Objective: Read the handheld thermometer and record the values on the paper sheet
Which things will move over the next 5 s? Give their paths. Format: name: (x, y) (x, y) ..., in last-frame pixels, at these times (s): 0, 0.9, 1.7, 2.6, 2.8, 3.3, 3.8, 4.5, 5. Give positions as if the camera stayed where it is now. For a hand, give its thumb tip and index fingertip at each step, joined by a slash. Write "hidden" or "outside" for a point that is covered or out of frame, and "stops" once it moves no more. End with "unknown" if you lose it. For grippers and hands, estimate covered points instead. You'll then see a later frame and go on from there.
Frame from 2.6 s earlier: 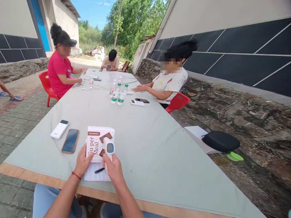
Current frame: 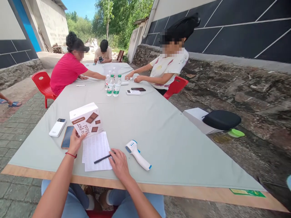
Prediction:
white and brown Super Meal box: (86, 121) (94, 123) stops
black pen: (104, 158) (104, 155) (133, 176) (129, 175) (129, 175) (130, 175) stops
left hand: (87, 133)/(82, 126) (103, 170)/(105, 162) (106, 174)/(112, 172) stops
right hand: (111, 157)/(108, 153) (114, 158)/(111, 157) (120, 167)/(120, 168) (118, 171)/(118, 174) stops

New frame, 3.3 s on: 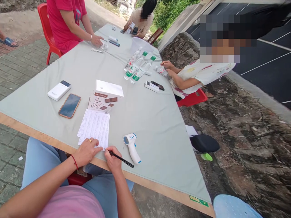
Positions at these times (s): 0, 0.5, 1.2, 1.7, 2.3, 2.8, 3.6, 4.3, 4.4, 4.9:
white and blue infrared thermometer: (132, 148) (132, 148) (132, 148) (132, 148) (132, 148) (132, 148) (132, 148) (132, 148) (132, 148) (128, 140)
black pen: (120, 158) (120, 158) (120, 158) (120, 158) (120, 158) (121, 158) (122, 159) (96, 131) (98, 133) (96, 134)
left hand: (95, 149)/(101, 149) (95, 150)/(101, 149) (95, 150)/(100, 150) (95, 149)/(100, 150) (95, 149)/(100, 150) (95, 149)/(100, 150) (95, 149)/(100, 150) (86, 127)/(85, 121) (87, 118)/(83, 109) (94, 105)/(90, 94)
right hand: (107, 150)/(106, 153) (107, 150)/(106, 153) (107, 150)/(107, 153) (108, 151)/(107, 153) (108, 150)/(107, 153) (108, 151)/(107, 153) (110, 150)/(109, 152) (107, 135)/(106, 133) (108, 136)/(108, 132) (125, 142)/(129, 139)

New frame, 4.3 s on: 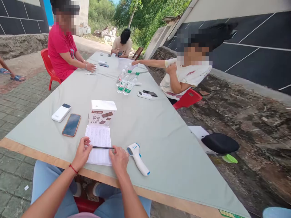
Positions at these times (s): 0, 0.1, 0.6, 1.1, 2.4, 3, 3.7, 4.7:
white and blue infrared thermometer: (137, 159) (137, 159) (135, 154) (129, 148) (110, 136) (123, 144) (148, 161) (137, 161)
white and brown Super Meal box: (102, 113) (102, 113) (102, 113) (102, 128) (100, 128) (101, 127) (102, 125) hidden
left hand: (91, 144)/(89, 139) (90, 135)/(86, 127) (96, 122)/(90, 112) (92, 135)/(89, 128) (92, 136)/(88, 128) (91, 135)/(89, 128) (93, 133)/(90, 126) unknown
right hand: (113, 150)/(111, 148) (113, 151)/(113, 147) (132, 156)/(136, 152) (123, 150)/(122, 150) (105, 138)/(105, 144) (115, 149)/(111, 151) (137, 165)/(131, 162) (120, 154)/(117, 148)

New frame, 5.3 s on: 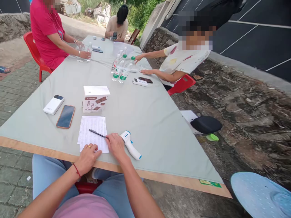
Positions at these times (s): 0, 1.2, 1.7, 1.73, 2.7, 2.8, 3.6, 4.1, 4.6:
black pen: (99, 134) (116, 156) (115, 155) (115, 155) (115, 153) stops
right hand: (107, 138)/(106, 139) (110, 154)/(111, 157) stops

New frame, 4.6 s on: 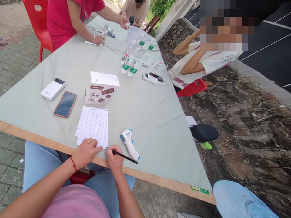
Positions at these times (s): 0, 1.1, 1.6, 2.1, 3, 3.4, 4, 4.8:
white and blue infrared thermometer: (129, 144) (129, 144) (129, 144) (125, 136) (105, 113) (102, 114) (101, 116) (119, 127)
white and brown Super Meal box: (101, 88) (101, 88) (97, 88) (96, 90) (92, 105) (93, 108) (92, 110) (93, 106)
black pen: (123, 156) (100, 132) (101, 128) stops
left hand: (95, 149)/(101, 149) (84, 138)/(85, 135) (89, 99)/(82, 86) (87, 102)/(84, 94) (81, 112)/(80, 104) (83, 115)/(79, 105) (84, 117)/(80, 107) (83, 114)/(79, 104)
right hand: (109, 149)/(109, 152) (106, 130)/(104, 125) (110, 134)/(113, 128) (122, 139)/(123, 135) (96, 111)/(94, 118) (96, 115)/(96, 121) (97, 116)/(96, 120) (107, 132)/(102, 133)

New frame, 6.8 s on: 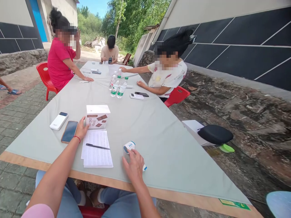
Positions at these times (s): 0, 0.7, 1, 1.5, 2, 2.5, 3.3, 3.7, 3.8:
black pen: (98, 147) (99, 146) (136, 161) (133, 176) (131, 176) stops
left hand: (89, 124)/(86, 117) (101, 167)/(101, 167) (103, 168)/(105, 170) (105, 172)/(109, 170) stops
right hand: (125, 156)/(126, 150) (108, 148)/(106, 149) (121, 157)/(122, 158) (117, 169)/(116, 171) stops

